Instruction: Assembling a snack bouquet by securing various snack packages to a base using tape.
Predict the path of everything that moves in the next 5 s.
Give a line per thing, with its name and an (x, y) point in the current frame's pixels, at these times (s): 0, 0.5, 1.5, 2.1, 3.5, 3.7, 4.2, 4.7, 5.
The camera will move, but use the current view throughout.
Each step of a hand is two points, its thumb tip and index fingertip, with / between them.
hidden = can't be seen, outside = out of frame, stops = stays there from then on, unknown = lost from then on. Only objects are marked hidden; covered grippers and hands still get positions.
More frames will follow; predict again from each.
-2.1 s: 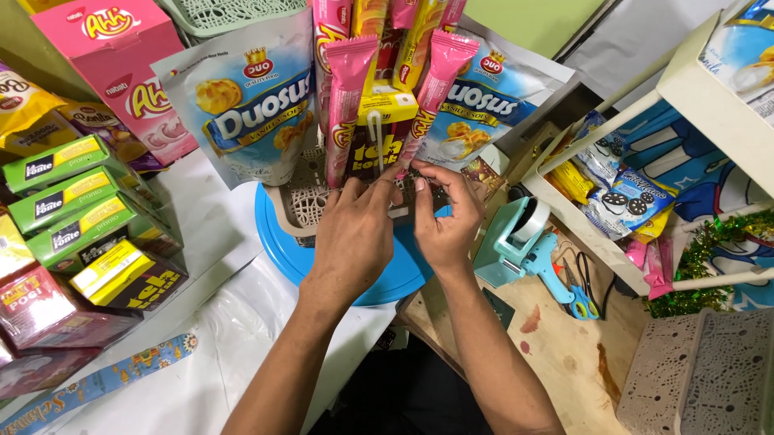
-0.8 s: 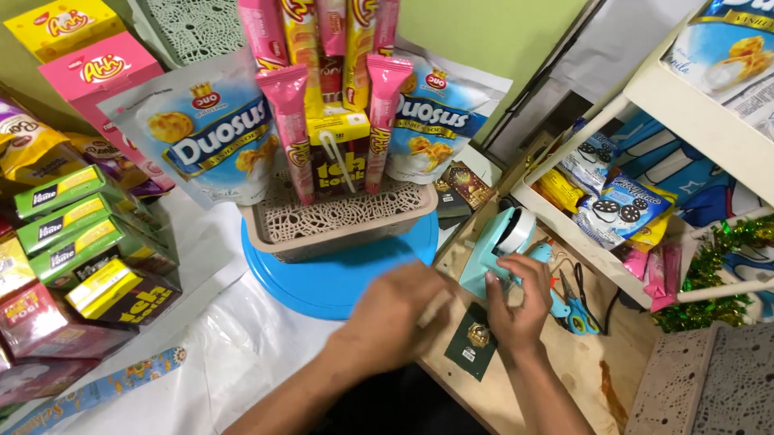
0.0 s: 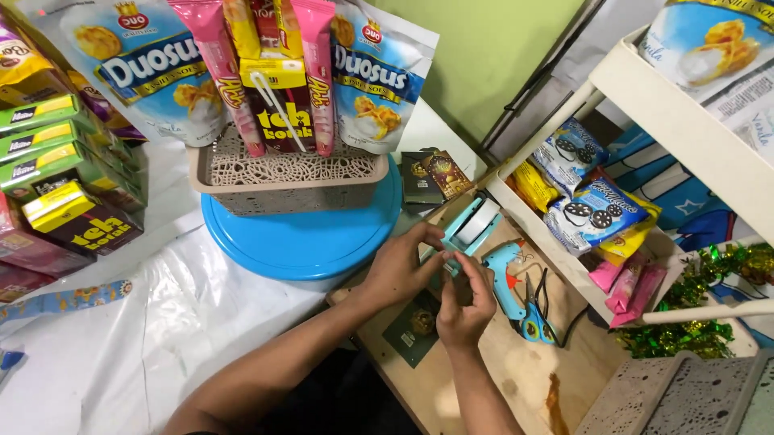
strip of clear tape: hidden (443, 251) (430, 262) (433, 271) stops
left hand: (446, 255)/(444, 237) (445, 253)/(443, 233) (427, 264)/(416, 251) (439, 268)/(437, 271) stops
right hand: (446, 271)/(456, 250) (447, 273)/(462, 252) (442, 268)/(438, 263) (442, 273)/(439, 261) (441, 249)/(492, 199) (438, 256)/(492, 200) stops

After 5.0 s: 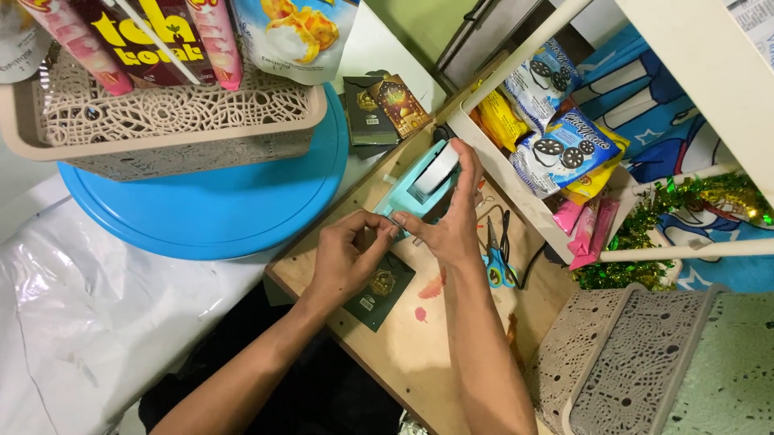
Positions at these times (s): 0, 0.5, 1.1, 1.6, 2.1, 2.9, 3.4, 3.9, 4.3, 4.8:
strip of clear tape: (394, 225) (394, 224) (389, 224) (383, 221) (344, 233) (71, 96) (37, 54) (63, 59) stops
left hand: (394, 229)/(393, 228) (395, 230)/(392, 228) (389, 228)/(385, 228) (373, 220)/(383, 220) (315, 241)/(345, 227) outside/(30, 85) outside (62, 93)/(17, 43) (76, 90)/(27, 36) (77, 85)/(17, 26)
right hand: (392, 213)/(454, 136) (393, 213)/(455, 137) (392, 214)/(454, 138) (393, 211)/(455, 138) (390, 216)/(456, 139) (110, 127)/(129, 57) (103, 71)/(134, 35) (100, 63)/(130, 67) (93, 59)/(128, 74) (100, 61)/(131, 76)

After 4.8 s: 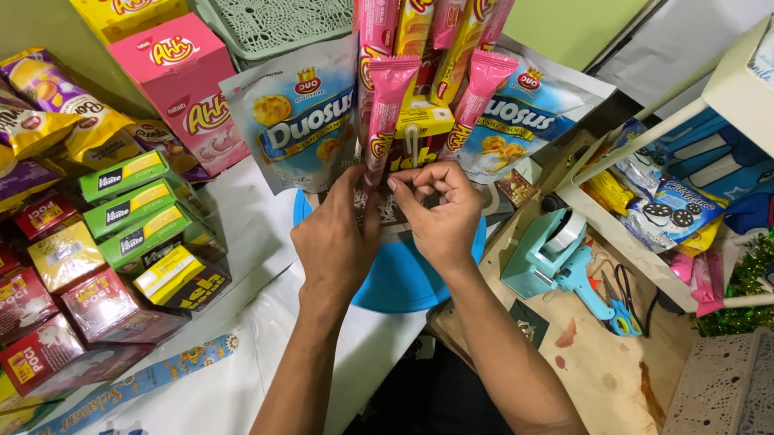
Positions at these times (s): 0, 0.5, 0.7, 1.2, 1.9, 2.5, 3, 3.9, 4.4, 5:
left hand: (372, 193)/(361, 165) (372, 194)/(364, 167) (373, 193)/(363, 167) (374, 197)/(364, 169) (374, 197)/(365, 168) (373, 195)/(365, 167) (374, 194)/(366, 166) (370, 199)/(365, 168) (372, 198)/(369, 177) (527, 315)/(518, 304)
right hand: (393, 179)/(415, 187) (391, 175)/(410, 190) (392, 173)/(411, 193) (396, 171)/(412, 198) (396, 166)/(415, 196) (401, 170)/(426, 200) (394, 172)/(428, 198) (388, 177)/(423, 211) (511, 263)/(521, 285) (547, 295)/(558, 279)

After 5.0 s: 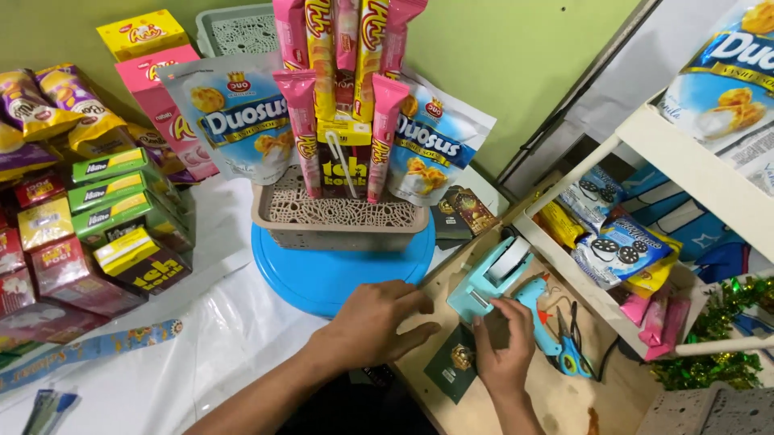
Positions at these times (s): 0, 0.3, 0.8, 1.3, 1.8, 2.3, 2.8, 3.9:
left hand: (432, 321)/(425, 310) (481, 299)/(476, 268) (490, 290)/(482, 265) (491, 289)/(486, 267) (495, 294)/(483, 276) (480, 304)/(470, 289) (480, 305)/(465, 289) (469, 316)/(473, 286)

